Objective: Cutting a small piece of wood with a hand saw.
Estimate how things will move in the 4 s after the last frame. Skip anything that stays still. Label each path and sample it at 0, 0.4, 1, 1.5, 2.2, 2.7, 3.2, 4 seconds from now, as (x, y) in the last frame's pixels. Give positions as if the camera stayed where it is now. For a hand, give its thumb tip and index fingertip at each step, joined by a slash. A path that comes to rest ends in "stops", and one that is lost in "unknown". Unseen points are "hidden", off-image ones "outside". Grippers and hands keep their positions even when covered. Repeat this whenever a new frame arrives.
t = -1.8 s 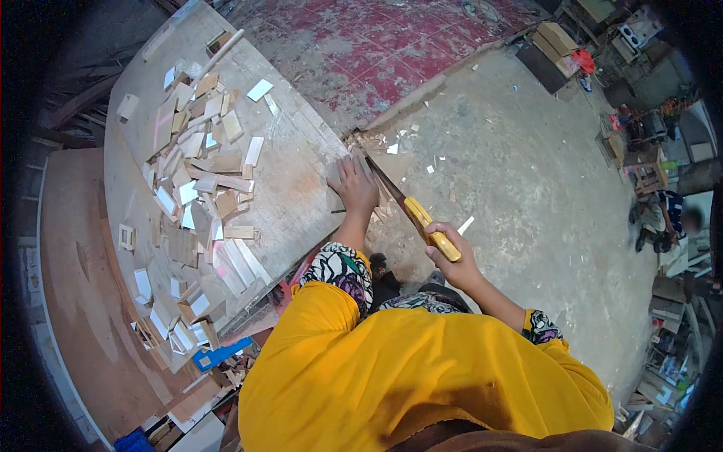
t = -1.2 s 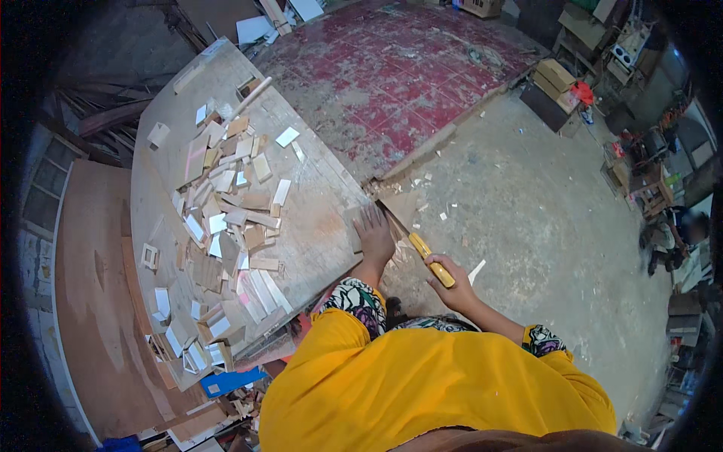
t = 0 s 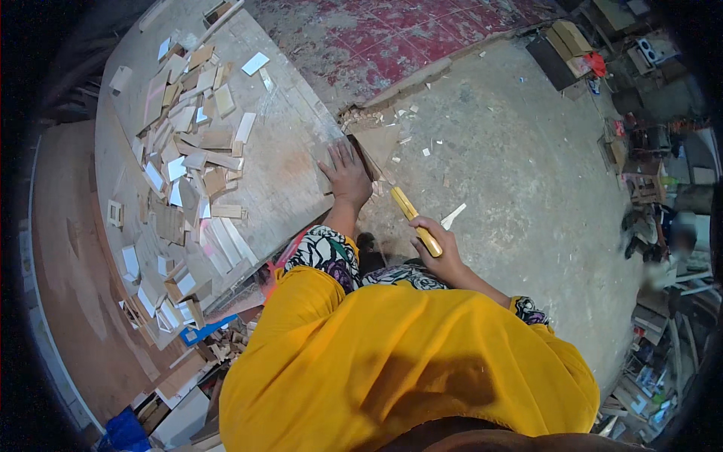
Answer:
hand saw with yellow handle: (395, 192) (395, 177) (394, 202) (379, 198) (376, 203) (373, 204) (366, 186) (385, 207)
triangular plywood piece: (363, 155) (362, 155) (358, 162) (347, 159) (347, 160) (340, 156) stops
left hand: (362, 174)/(350, 145) (361, 167)/(352, 141) (363, 185)/(349, 147) (351, 180)/(333, 145) (327, 146)/(324, 143) (321, 149)/(317, 141) (327, 151)/(320, 144) (326, 159)/(317, 150)
right hand: (414, 239)/(412, 222) (417, 224)/(414, 203) (409, 245)/(409, 234) (396, 246)/(394, 233) (390, 258)/(387, 244) (394, 253)/(388, 242) (387, 237)/(383, 222) (412, 251)/(418, 247)

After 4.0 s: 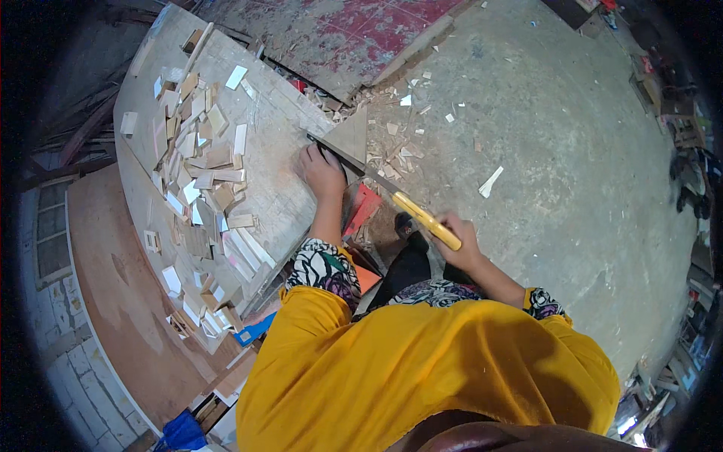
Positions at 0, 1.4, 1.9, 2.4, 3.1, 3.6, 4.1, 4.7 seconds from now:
hand saw with yellow handle: (391, 191) (375, 202) (357, 193) (375, 200) (377, 195) (390, 207) (390, 196) (362, 174)
left hand: (327, 151)/(316, 145) (312, 149)/(308, 145) (315, 151)/(311, 146) (316, 149)/(312, 146) (318, 149)/(310, 142) (317, 146)/(310, 141) stops
right hand: (428, 235)/(435, 229) (404, 255)/(408, 248) (388, 242)/(383, 229) (408, 255)/(400, 243) (413, 248)/(404, 233) (423, 254)/(415, 243) (435, 244)/(424, 231) (400, 224)/(390, 211)

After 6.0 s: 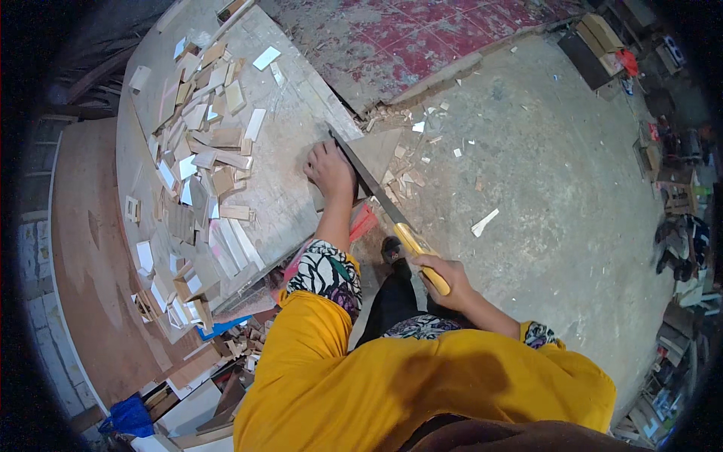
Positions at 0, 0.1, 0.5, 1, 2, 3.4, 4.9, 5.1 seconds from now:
hand saw with yellow handle: (394, 217) (385, 205) (399, 216) (402, 213) (391, 225) (394, 221) (384, 210) (381, 215)
right hand: (417, 270)/(412, 253) (408, 263)/(401, 246) (420, 274)/(413, 257) (427, 274)/(421, 260) (417, 285)/(411, 270) (422, 284)/(415, 268) (411, 271)/(405, 255) (400, 270)/(394, 254)

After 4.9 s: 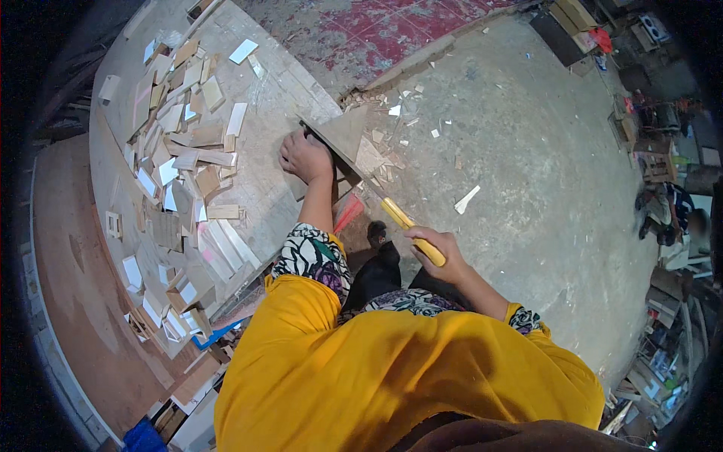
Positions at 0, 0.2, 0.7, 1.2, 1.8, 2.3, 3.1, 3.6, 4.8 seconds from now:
hand saw with yellow handle: (378, 194) (375, 200) (366, 194) (356, 177) (356, 178) (364, 187) (388, 198) (389, 190) (380, 148)
triangular plywood piece: (336, 146) (339, 147) (342, 154) (345, 156) (346, 154) (340, 143) (369, 143) stops
left hand: (311, 139)/(303, 131) (316, 142)/(309, 133) (321, 145)/(315, 136) (326, 145)/(319, 137) (324, 145)/(319, 136) (317, 134)/(310, 125) (351, 126)/(347, 116) stops
right hand: (411, 252)/(404, 236) (400, 252)/(393, 237) (391, 249)/(383, 234) (382, 233)/(377, 218) (382, 234)/(376, 219) (390, 243)/(383, 227) (403, 252)/(400, 237) (395, 240)/(395, 222) (399, 200)/(394, 172)

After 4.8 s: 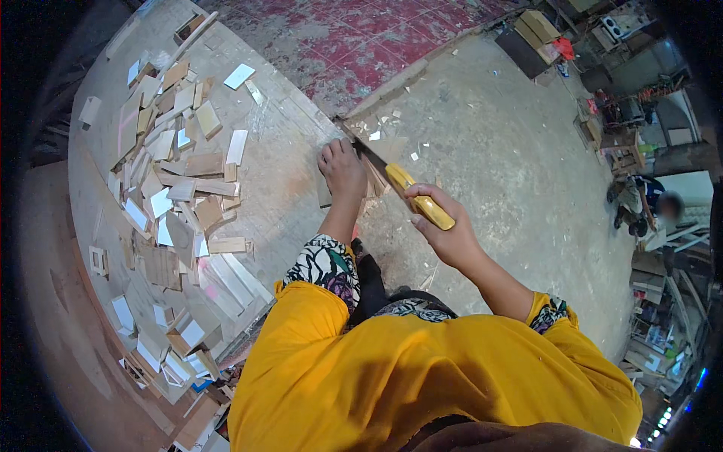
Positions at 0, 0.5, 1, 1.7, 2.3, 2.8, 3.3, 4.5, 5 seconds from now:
hand saw with yellow handle: (395, 174) (388, 192) (381, 215) (379, 239) (353, 234) (362, 241) (364, 246) (371, 232) (359, 241)
triangular plywood piece: (368, 165) (355, 162) (352, 173) (332, 177) (329, 197) (322, 188) (320, 187) (317, 182) (313, 180)
left hand: (354, 152)/(346, 145) (336, 145)/(332, 139) (328, 169)/(322, 159) (316, 169)/(308, 157) (308, 194)/(297, 180) (298, 190)/(289, 178) (296, 187)/(288, 178) (298, 180)/(288, 173) (290, 181)/(284, 173)
right hand: (416, 221)/(411, 195) (407, 242)/(404, 224) (401, 267)/(399, 253) (397, 288)/(394, 277) (376, 284)/(372, 269) (391, 289)/(384, 277) (396, 294)/(389, 283) (404, 281)/(398, 264) (388, 291)/(378, 280)

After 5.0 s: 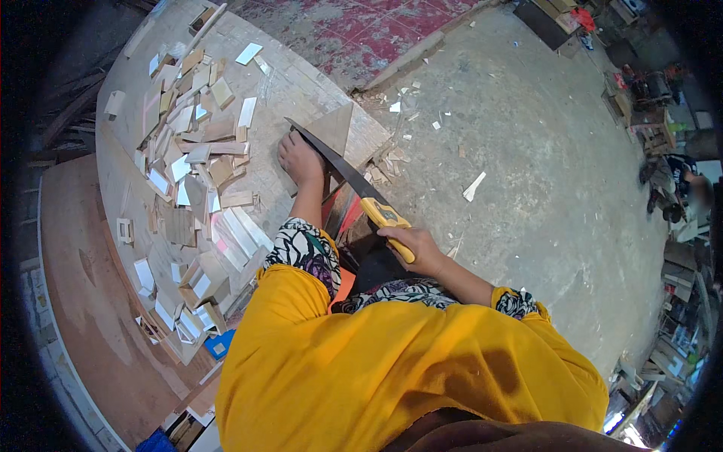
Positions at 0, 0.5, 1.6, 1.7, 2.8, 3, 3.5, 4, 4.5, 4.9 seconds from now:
hand saw with yellow handle: (363, 193) (363, 191) (344, 174) (343, 172) (366, 171) (371, 184) (365, 181) (384, 107) (388, 89) (376, 82)
triangular plywood piece: (324, 140) (327, 141) (327, 137) (325, 137) (326, 136) (331, 145) (332, 146) (330, 155) (307, 130) (292, 128)
left hand: (301, 142)/(296, 135) (307, 142)/(302, 136) (305, 143)/(297, 134) (303, 142)/(296, 133) (304, 136)/(297, 131) (313, 143)/(303, 135) (345, 176)/(309, 139) (326, 155)/(318, 136) (302, 119)/(300, 113) (286, 122)/(272, 120)
right hand: (393, 247)/(381, 232) (396, 242)/(387, 227) (375, 223)/(364, 209) (378, 224)/(367, 209) (399, 220)/(392, 200) (405, 233)/(397, 215) (403, 227)/(392, 210) (423, 174)/(422, 147) (419, 144)/(418, 120) (416, 122)/(408, 102)

